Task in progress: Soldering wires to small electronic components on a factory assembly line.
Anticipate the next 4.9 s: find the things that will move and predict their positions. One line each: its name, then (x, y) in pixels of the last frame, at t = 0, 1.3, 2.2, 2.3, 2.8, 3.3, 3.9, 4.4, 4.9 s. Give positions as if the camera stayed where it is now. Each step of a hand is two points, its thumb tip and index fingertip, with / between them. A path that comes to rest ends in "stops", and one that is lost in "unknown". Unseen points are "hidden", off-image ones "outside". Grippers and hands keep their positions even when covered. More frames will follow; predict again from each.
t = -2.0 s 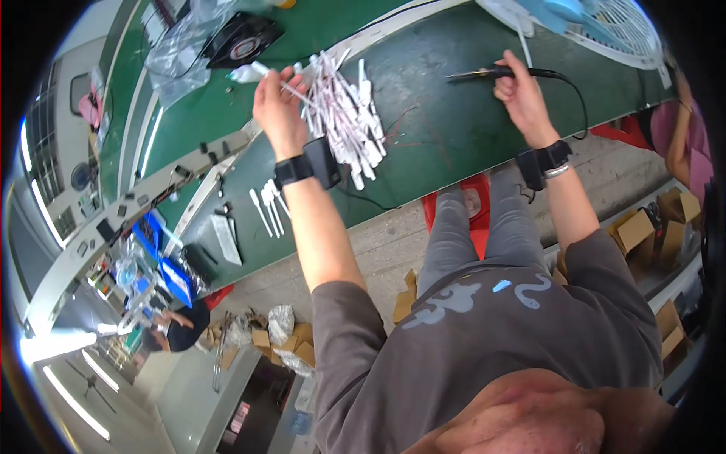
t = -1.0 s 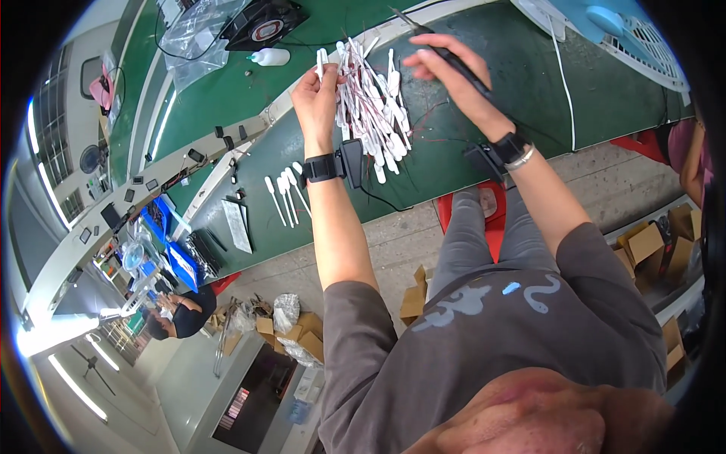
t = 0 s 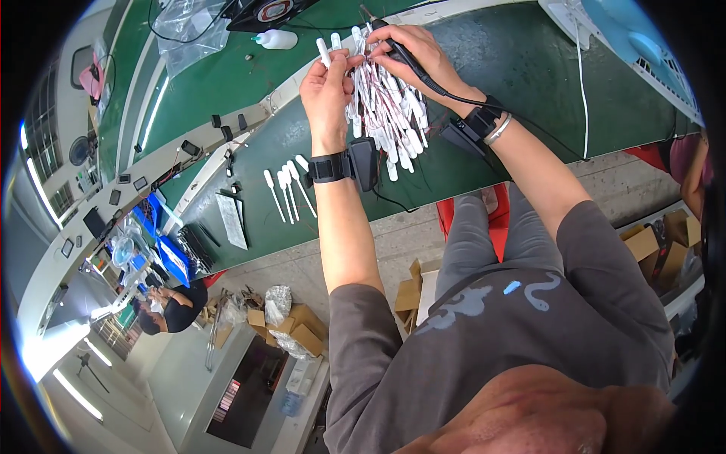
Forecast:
black soldering iron: (399, 50) (395, 52) (403, 42) (404, 41) (403, 40) (401, 44) (393, 44) (383, 46) (397, 39)
white wired plastic stem: (327, 61) (336, 64) (340, 66) (345, 63) (341, 65) (335, 65) (326, 66) (329, 68) (324, 74)
left hand: (340, 55)/(347, 55) (362, 65)/(349, 58) (360, 70)/(346, 58) (362, 71)/(347, 59) (362, 68)/(347, 58) (357, 65)/(343, 53) (351, 64)/(336, 53) (355, 62)/(338, 48) (348, 70)/(332, 59)
right hand: (379, 56)/(376, 41) (381, 62)/(374, 43) (387, 53)/(381, 34) (386, 53)/(380, 33) (386, 53)/(379, 33) (385, 55)/(378, 36) (378, 56)/(369, 37) (364, 64)/(352, 41) (376, 52)/(367, 29)

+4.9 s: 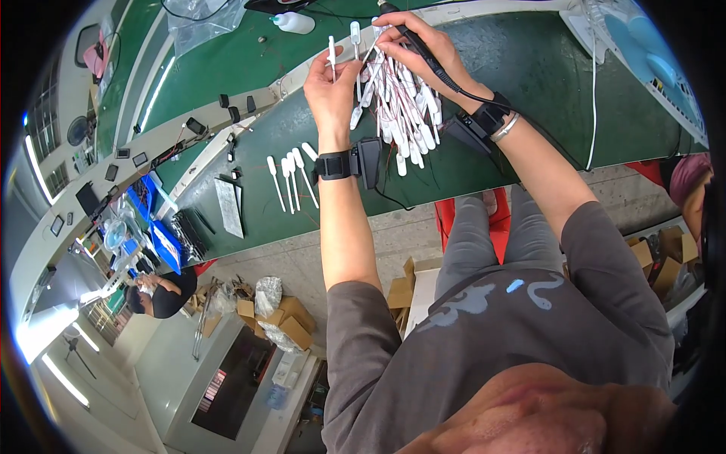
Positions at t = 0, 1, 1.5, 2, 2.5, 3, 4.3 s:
black soldering iron: (410, 35) (412, 36) (418, 42) (417, 41) (417, 41) (421, 39) (565, 91)
white wired plastic stem: (334, 64) (323, 74) (297, 71) (318, 73) (335, 87) (315, 156) (478, 104)
left hand: (358, 62)/(343, 50) (340, 67)/(329, 59) (295, 70)/(297, 63) (327, 65)/(324, 61) (359, 77)/(347, 88) (334, 119)/(317, 129) (500, 104)/(499, 93)
right hand: (389, 46)/(381, 24) (388, 46)/(379, 25) (392, 50)/(382, 30) (391, 49)/(383, 28) (391, 50)/(384, 29) (399, 47)/(393, 28) (564, 77)/(561, 86)

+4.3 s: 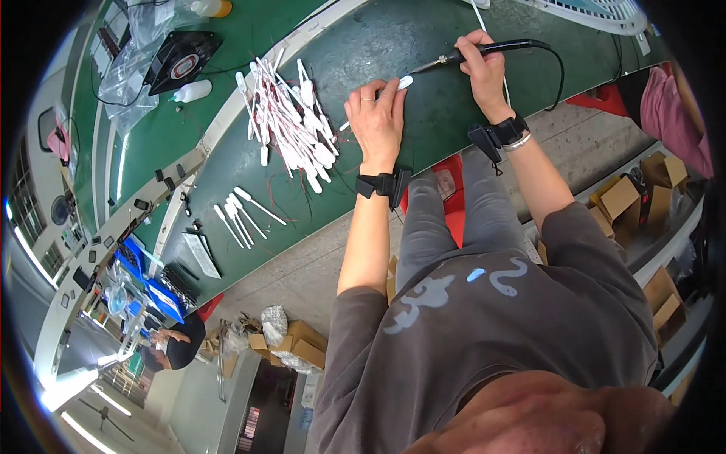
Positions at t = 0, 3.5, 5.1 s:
white wired plastic stem: (378, 102) hidden (244, 224)
right hand: (461, 39)/(462, 50) (478, 37)/(476, 52) (479, 32)/(479, 48)

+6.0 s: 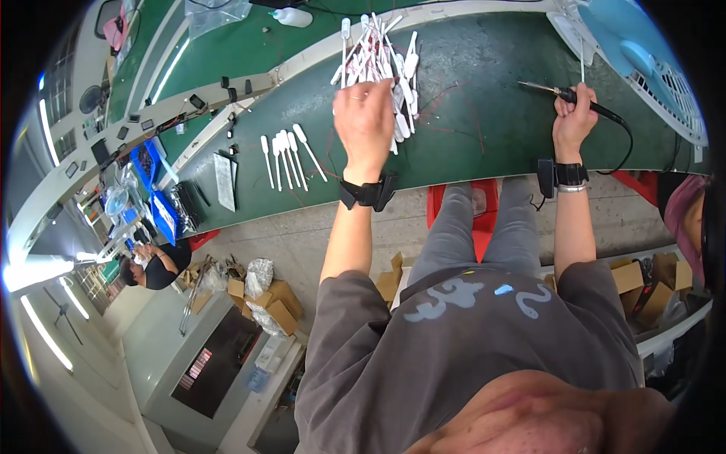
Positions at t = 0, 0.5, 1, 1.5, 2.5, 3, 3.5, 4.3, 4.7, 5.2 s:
white wired plastic stem: (345, 50) (342, 34) (272, 53) (464, 111) (466, 110) (465, 110) (464, 111) (260, 152) (293, 143) (290, 158)
left hand: (380, 94)/(386, 84) (345, 36)/(334, 35) (280, 47)/(271, 40) (488, 111)/(487, 100) (488, 112)/(488, 101) (487, 112)/(487, 101) (486, 113)/(487, 101) (261, 148)/(252, 143) (298, 134)/(290, 131) (336, 108)/(330, 99)
right hand: (582, 85)/(576, 95) (581, 86)/(574, 96) (581, 87)/(574, 94) (572, 86)/(570, 98) (557, 83)/(557, 103) unknown

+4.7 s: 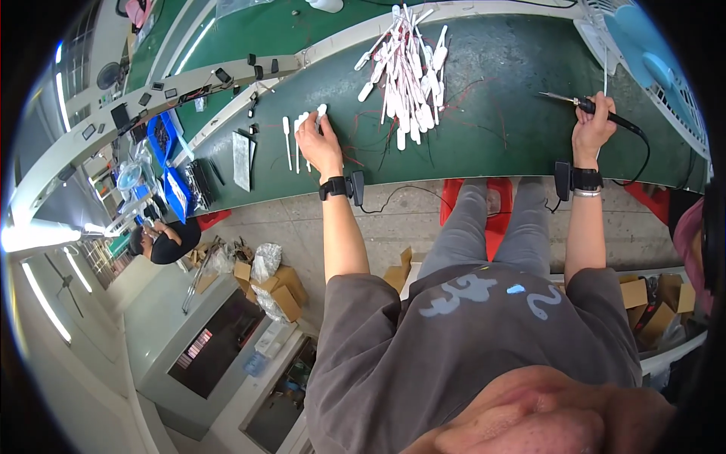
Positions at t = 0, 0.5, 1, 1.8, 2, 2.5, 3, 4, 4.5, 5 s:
white wired plastic stem: (318, 125) (313, 140) hidden hidden hidden hidden hidden hidden hidden hidden
white wired plastic stem: (375, 76) (367, 79) (327, 82) (492, 115) (487, 104) stops
left hand: (322, 117)/(314, 113) (364, 93)/(359, 85) (317, 89)/(306, 78) (514, 123)/(513, 106) (509, 116)/(509, 102) (505, 111)/(505, 102) stops
right hand: (599, 94)/(595, 107) (599, 93)/(595, 106) (599, 93)/(595, 107) (595, 95)/(592, 107) (594, 95)/(588, 106) (578, 91)/(577, 108) (572, 89)/(574, 107) (583, 92)/(579, 109) (572, 88)/(575, 107) (576, 91)/(576, 107)

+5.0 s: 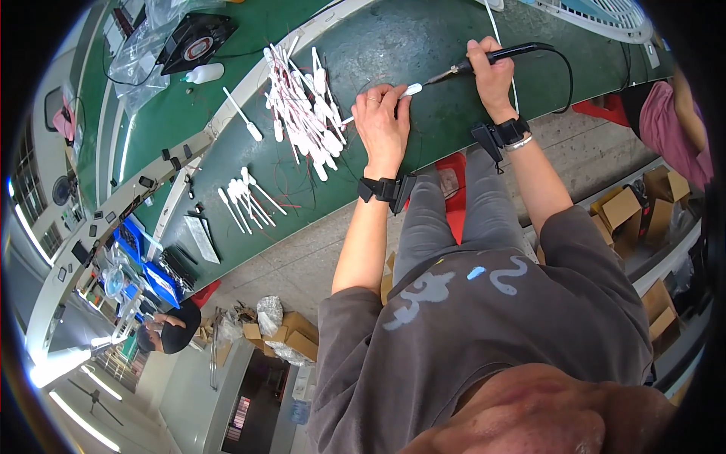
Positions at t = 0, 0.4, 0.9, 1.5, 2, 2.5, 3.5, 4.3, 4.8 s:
black soldering iron: (476, 61) (484, 58) (485, 59) (486, 57) (487, 53) (484, 62) (487, 69) (502, 64) (498, 63)
white wired plastic stem: (385, 103) (374, 103) (337, 104) (341, 117) (315, 145) (387, 123) (401, 108) (244, 166) (237, 197)
left hand: (406, 99)/(402, 89) (392, 98)/(387, 86) (337, 92)/(342, 79) (356, 115)/(347, 102) (330, 134)/(323, 124) (408, 116)/(403, 104) (423, 102)/(419, 91) (257, 163)/(244, 159) (253, 147)/(254, 131)
right hand: (470, 44)/(478, 60) (489, 39)/(491, 54) (489, 39)/(493, 54) (492, 37)/(493, 51) (494, 34)/(494, 49) (489, 42)/(489, 57) (487, 50)/(491, 68) (513, 46)/(511, 61) (508, 46)/(507, 60)

